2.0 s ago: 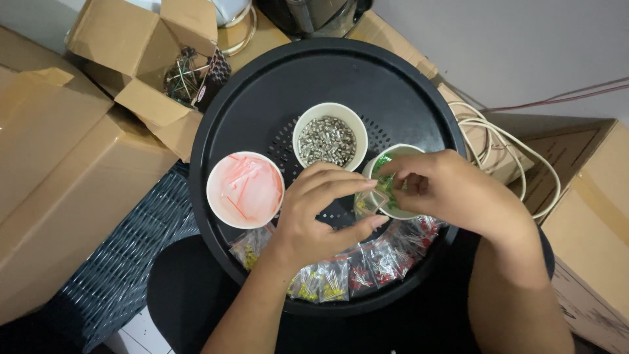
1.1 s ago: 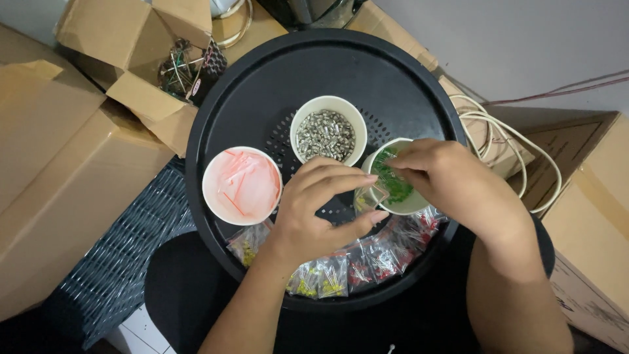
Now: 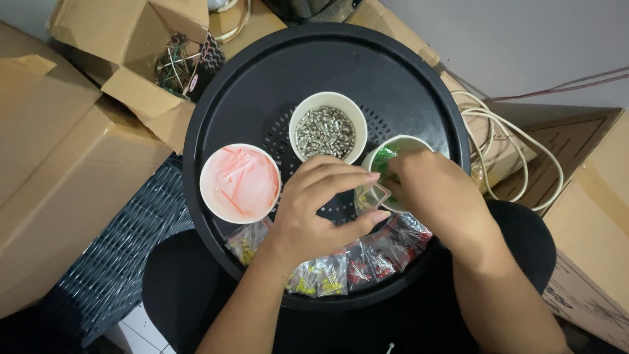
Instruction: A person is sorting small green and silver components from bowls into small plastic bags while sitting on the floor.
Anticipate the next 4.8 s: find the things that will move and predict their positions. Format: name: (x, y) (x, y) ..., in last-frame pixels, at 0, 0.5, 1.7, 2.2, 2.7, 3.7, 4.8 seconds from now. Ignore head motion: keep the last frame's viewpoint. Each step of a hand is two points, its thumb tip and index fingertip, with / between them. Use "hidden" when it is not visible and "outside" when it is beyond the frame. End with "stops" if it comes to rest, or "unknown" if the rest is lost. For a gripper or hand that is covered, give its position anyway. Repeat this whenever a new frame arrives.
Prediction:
small zip bag of yellow LEDs: (371, 197) (373, 197) (370, 196) (370, 198) (370, 197) (371, 194) (346, 188)
left hand: (379, 215)/(374, 180) (381, 217)/(376, 183) (380, 217)/(369, 173) (378, 215)/(371, 175) (379, 218)/(371, 176) (381, 216)/(370, 177) (332, 190)/(331, 140)
right hand: (393, 190)/(400, 188) (408, 193)/(402, 180) (406, 183)/(398, 172) (399, 196)/(401, 190) (401, 199)/(398, 194) (393, 201)/(388, 185) (378, 193)/(358, 176)

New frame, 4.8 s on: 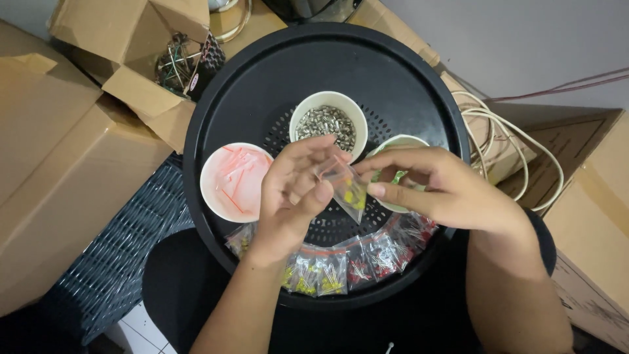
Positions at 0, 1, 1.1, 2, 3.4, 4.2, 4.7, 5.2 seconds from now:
small zip bag of yellow LEDs: (345, 187) (352, 157) (354, 162) (369, 172) (361, 170) (361, 169) (364, 172) (367, 175)
left hand: (331, 189)/(331, 139) (362, 190)/(355, 170) (360, 191)/(357, 171) (364, 199)/(362, 163) (359, 192)/(352, 160) (359, 190)/(351, 147) (360, 197)/(355, 151) (366, 201)/(361, 150)
right hand: (377, 192)/(357, 176) (382, 185)/(376, 178) (384, 190)/(381, 185) (387, 200)/(389, 194) (384, 197)/(378, 187) (378, 201)/(382, 197) (381, 179)/(378, 177) (380, 188)/(382, 186)

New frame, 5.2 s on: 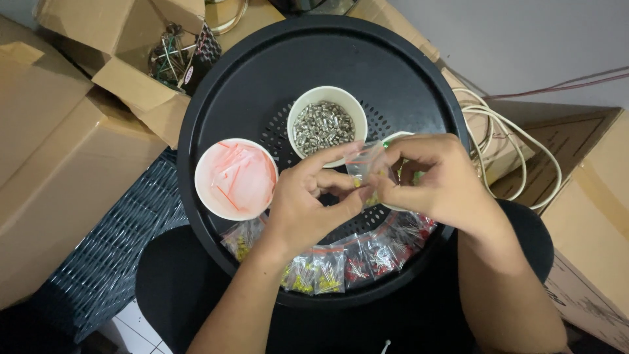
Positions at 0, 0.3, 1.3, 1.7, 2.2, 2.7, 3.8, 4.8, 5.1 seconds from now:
small zip bag of yellow LEDs: (367, 173) (374, 168) (371, 169) (373, 173) (367, 172) (370, 181) (364, 247) (353, 247) (358, 245)
left hand: (365, 200)/(360, 148) (364, 208)/(360, 142) (358, 186)/(359, 148) (359, 183)/(360, 163) (354, 176)/(350, 166) (359, 182)/(354, 172) (367, 277)/(365, 265) (346, 276)/(335, 279) (330, 257)/(313, 263)
right hand: (379, 186)/(381, 184) (386, 185)/(383, 173) (380, 180)/(382, 173) (382, 160)/(379, 153) (382, 171)/(384, 165) (387, 175)/(388, 169) (383, 251)/(372, 247) (348, 239)/(357, 230) (345, 224)/(342, 209)

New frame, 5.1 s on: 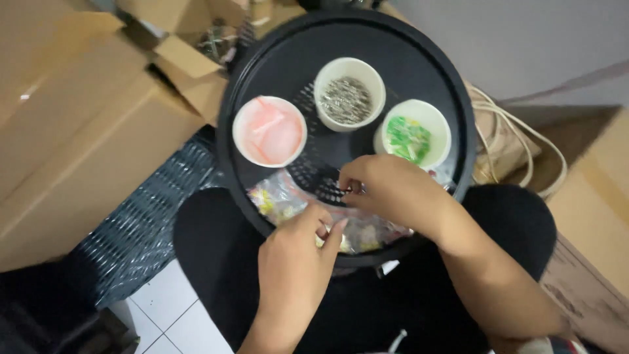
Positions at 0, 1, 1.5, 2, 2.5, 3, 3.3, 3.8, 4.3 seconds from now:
empty clear zip bag: hidden (290, 149) (291, 166) (376, 140) (401, 144) (381, 146) (385, 147) stops
left hand: (339, 230)/(324, 232) (278, 153)/(276, 145) (292, 181)/(282, 163) (358, 132)/(354, 125) (403, 140)/(405, 131) (374, 127)/(379, 130) (377, 127)/(380, 129) (387, 133)/(390, 133) (392, 157)/(378, 136)
right hand: (354, 204)/(351, 191) (301, 167)/(287, 157) (303, 174)/(302, 162) (387, 167)/(376, 127) (413, 149)/(408, 143) (415, 129)/(403, 129) (407, 133)/(398, 125) (402, 134)/(397, 128) (398, 144)/(394, 134)

